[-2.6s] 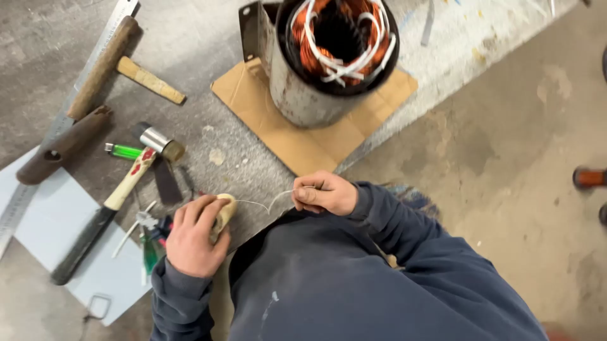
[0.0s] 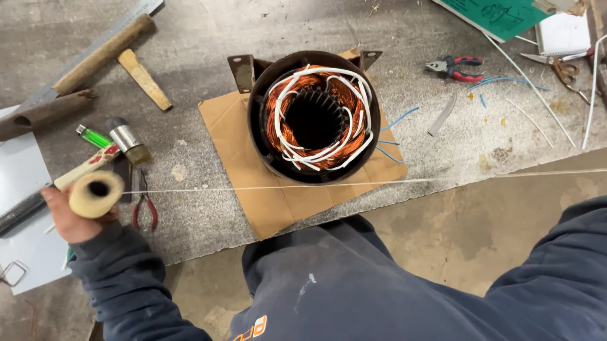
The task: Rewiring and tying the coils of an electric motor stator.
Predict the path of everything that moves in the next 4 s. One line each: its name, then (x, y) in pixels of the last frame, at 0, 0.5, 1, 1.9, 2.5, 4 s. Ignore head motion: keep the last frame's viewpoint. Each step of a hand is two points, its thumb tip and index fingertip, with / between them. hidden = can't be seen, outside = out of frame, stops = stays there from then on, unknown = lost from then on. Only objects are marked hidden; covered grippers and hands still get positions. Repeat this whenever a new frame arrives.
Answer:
spool of cream twine: (96, 194) (146, 211) (160, 203) stops
length of cream twine: (360, 184) (377, 212) (372, 209) (354, 199) (490, 165) (382, 208)
left hand: (48, 199)/(92, 188) (129, 196)/(132, 182) (221, 229)/(215, 214) (322, 203)/(322, 195) (407, 181)/(414, 174) (351, 227)/(349, 226)

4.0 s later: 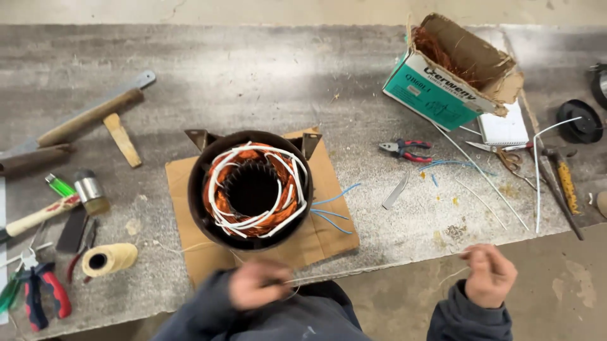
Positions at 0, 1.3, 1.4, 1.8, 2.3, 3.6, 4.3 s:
length of cream twine: (318, 277) (190, 248) (236, 265) (258, 254) (262, 247) (220, 267) (255, 254)
left hand: (282, 294)/(283, 294) (191, 252)/(196, 255) (205, 261)/(208, 262) (235, 262)/(238, 266) (254, 251)/(266, 251) (262, 256)/(267, 264) (262, 265)/(265, 263)
right hand: (488, 251)/(472, 252) (309, 236)/(305, 241) (299, 249)/(298, 253) (292, 254)/(291, 249) (285, 247)/(293, 241) (272, 245)/(291, 233) (273, 240)/(291, 247)

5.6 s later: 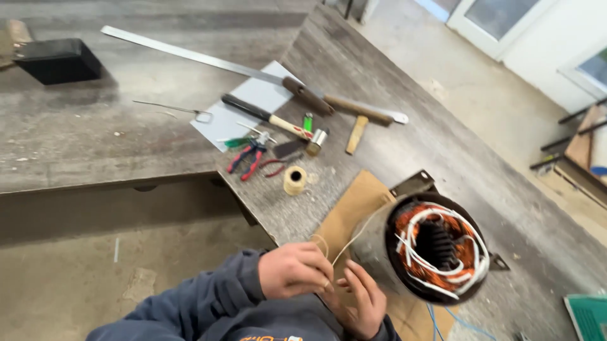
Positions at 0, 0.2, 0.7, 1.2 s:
length of cream twine: (340, 254) (337, 216) (310, 183) (323, 169)
left hand: (321, 290)/(328, 289) (305, 273)/(313, 273) (255, 205)/(255, 191) (268, 185)/(270, 176)
right hand: (326, 288)/(344, 273) (300, 265)/(301, 247) (277, 210)/(275, 203) (265, 184)/(265, 180)

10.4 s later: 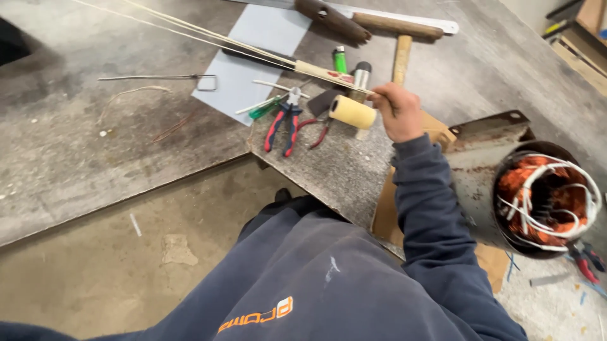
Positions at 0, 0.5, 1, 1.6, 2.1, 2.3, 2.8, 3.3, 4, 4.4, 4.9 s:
length of cream twine: (228, 43) (195, 67) (186, 124) (182, 117) (200, 125) (194, 130) (203, 139) (197, 142) (198, 143) (187, 140) (155, 125)
green lighter: (340, 61) (340, 61) (349, 63) (358, 64) (354, 68) (367, 138) (345, 168) (342, 163) (339, 166) (346, 189) (377, 137)
right hand: (376, 95)/(373, 97) (407, 66)/(409, 68) (318, 79)/(324, 75) (351, 70)/(357, 70) (356, 56)/(359, 48) (374, 130)/(369, 112) (347, 159)/(339, 154) (344, 154)/(340, 155) (341, 155)/(337, 157) (343, 181)/(339, 176) (363, 133)/(378, 114)

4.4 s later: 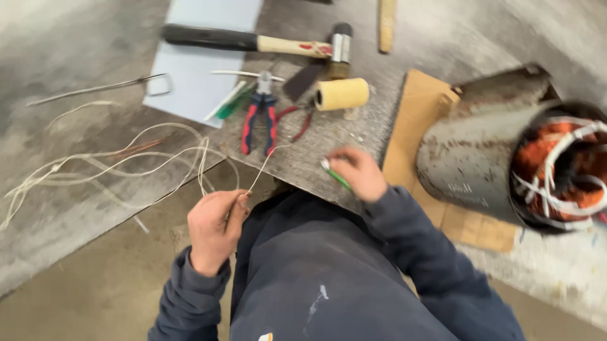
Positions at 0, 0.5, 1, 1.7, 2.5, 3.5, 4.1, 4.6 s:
spool of cream twine: (341, 95) (339, 91) (372, 73) (389, 37) stops
length of cream twine: (133, 169) (86, 161) (72, 158) (141, 142) (225, 162) (202, 220) (291, 232) (302, 240)
green lighter: (336, 175) (363, 112) (387, 94) (390, 125) (361, 137) stops
left hand: (245, 198)/(244, 195) (171, 158)/(181, 152) (187, 160)/(191, 153) (298, 153)/(306, 139) (348, 171)/(356, 161) (279, 261)/(280, 253) (152, 252)/(129, 239) (150, 147)/(146, 131)
right hand: (332, 164)/(328, 157) (346, 107)/(361, 80) (364, 91)/(389, 69) (386, 131)/(401, 105) (424, 210)/(433, 211) (298, 224)/(293, 226) (329, 224)/(325, 225) (325, 238)/(331, 240)

